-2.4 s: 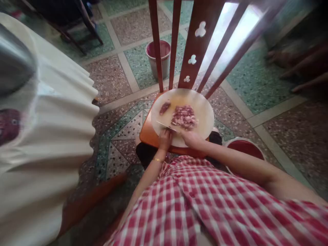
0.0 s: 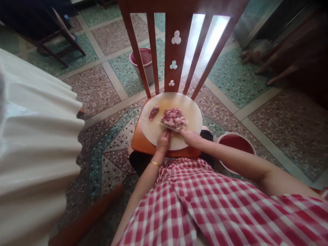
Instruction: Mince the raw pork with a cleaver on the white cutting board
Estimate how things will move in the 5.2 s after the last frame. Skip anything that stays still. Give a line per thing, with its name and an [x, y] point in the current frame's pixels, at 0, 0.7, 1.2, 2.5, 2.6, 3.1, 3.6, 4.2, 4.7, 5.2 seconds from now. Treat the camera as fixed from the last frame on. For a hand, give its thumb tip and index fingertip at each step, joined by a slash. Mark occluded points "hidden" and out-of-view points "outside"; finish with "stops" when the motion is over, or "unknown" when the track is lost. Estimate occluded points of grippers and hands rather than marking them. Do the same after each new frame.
steel cleaver: [171, 127] [168, 127] [158, 125] [172, 130] [172, 130] [168, 125] [168, 128] [171, 126] [169, 131] [165, 130]
right hand: [183, 135]/[180, 132] [186, 136]/[180, 131] [176, 133]/[174, 132] [190, 140]/[184, 135] [189, 138]/[184, 135] [185, 131]/[178, 123] [187, 135]/[181, 130] [186, 134]/[182, 131] [187, 139]/[184, 138] [182, 137]/[177, 134]

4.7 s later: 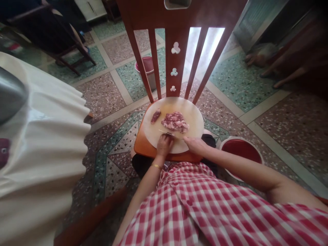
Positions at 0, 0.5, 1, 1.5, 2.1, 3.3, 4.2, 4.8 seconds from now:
steel cleaver: [170, 135] [166, 133] [169, 129] [168, 131] [172, 132] [158, 130] [158, 129] [163, 131]
right hand: [188, 143]/[185, 142] [183, 141]/[178, 137] [183, 137]/[178, 132] [185, 140]/[181, 136] [188, 143]/[184, 139] [172, 137]/[171, 136] [174, 138]/[172, 136] [179, 138]/[176, 136]

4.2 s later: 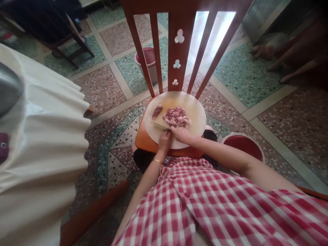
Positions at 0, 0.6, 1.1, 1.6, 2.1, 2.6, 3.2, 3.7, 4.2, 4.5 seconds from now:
steel cleaver: [159, 124] [164, 126] [172, 130] [157, 128] [171, 132] [156, 126] [170, 132] [165, 130] [168, 132] [156, 127]
right hand: [175, 133]/[173, 132] [180, 134]/[177, 132] [189, 141]/[186, 139] [172, 134]/[169, 132] [188, 141]/[184, 139] [173, 135]/[171, 133] [187, 142]/[184, 140] [182, 138]/[179, 135] [185, 141]/[182, 139] [171, 136]/[169, 133]

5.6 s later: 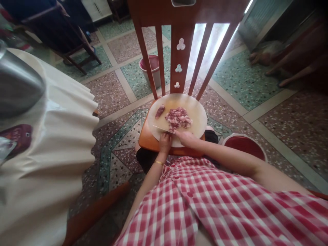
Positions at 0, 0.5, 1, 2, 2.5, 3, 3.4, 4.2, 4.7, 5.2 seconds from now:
steel cleaver: [163, 130] [169, 132] [171, 131] [173, 128] [160, 131] [170, 130] [156, 129] [165, 128] [167, 128] [160, 128]
right hand: [180, 137]/[176, 134] [184, 140]/[181, 139] [186, 138]/[182, 135] [189, 137]/[185, 135] [174, 136]/[171, 134] [188, 138]/[183, 135] [173, 135]/[170, 134] [181, 135]/[176, 129] [183, 135]/[178, 131] [176, 134]/[172, 131]

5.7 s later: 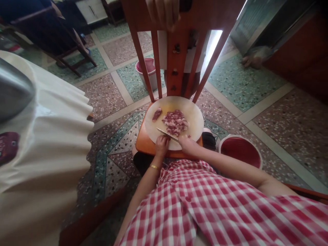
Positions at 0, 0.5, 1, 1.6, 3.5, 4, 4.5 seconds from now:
steel cleaver: [167, 134] [171, 133] [168, 134] [170, 129] [178, 126] [172, 131] [175, 126]
dark red strip of raw pork: [157, 114] [157, 114] [157, 114] [157, 114] [162, 115] [164, 125] [166, 135]
left hand: [169, 139]/[169, 139] [168, 140]/[169, 138] [167, 140]/[168, 139] [167, 139]/[168, 138] [164, 112]/[166, 112] [157, 111]/[157, 114] [165, 141]/[166, 134]
right hand: [182, 143]/[179, 142] [184, 142]/[181, 139] [179, 142]/[178, 141] [185, 139]/[181, 137] [199, 127]/[193, 127] [183, 136]/[181, 133] [188, 136]/[186, 133]

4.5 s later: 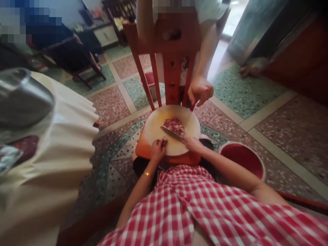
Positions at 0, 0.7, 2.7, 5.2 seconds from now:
steel cleaver: [172, 133] [162, 141] [166, 141] [159, 140]
right hand: [184, 143]/[183, 141] [176, 148]/[174, 147] [181, 147]/[178, 144] [174, 146]/[170, 144]

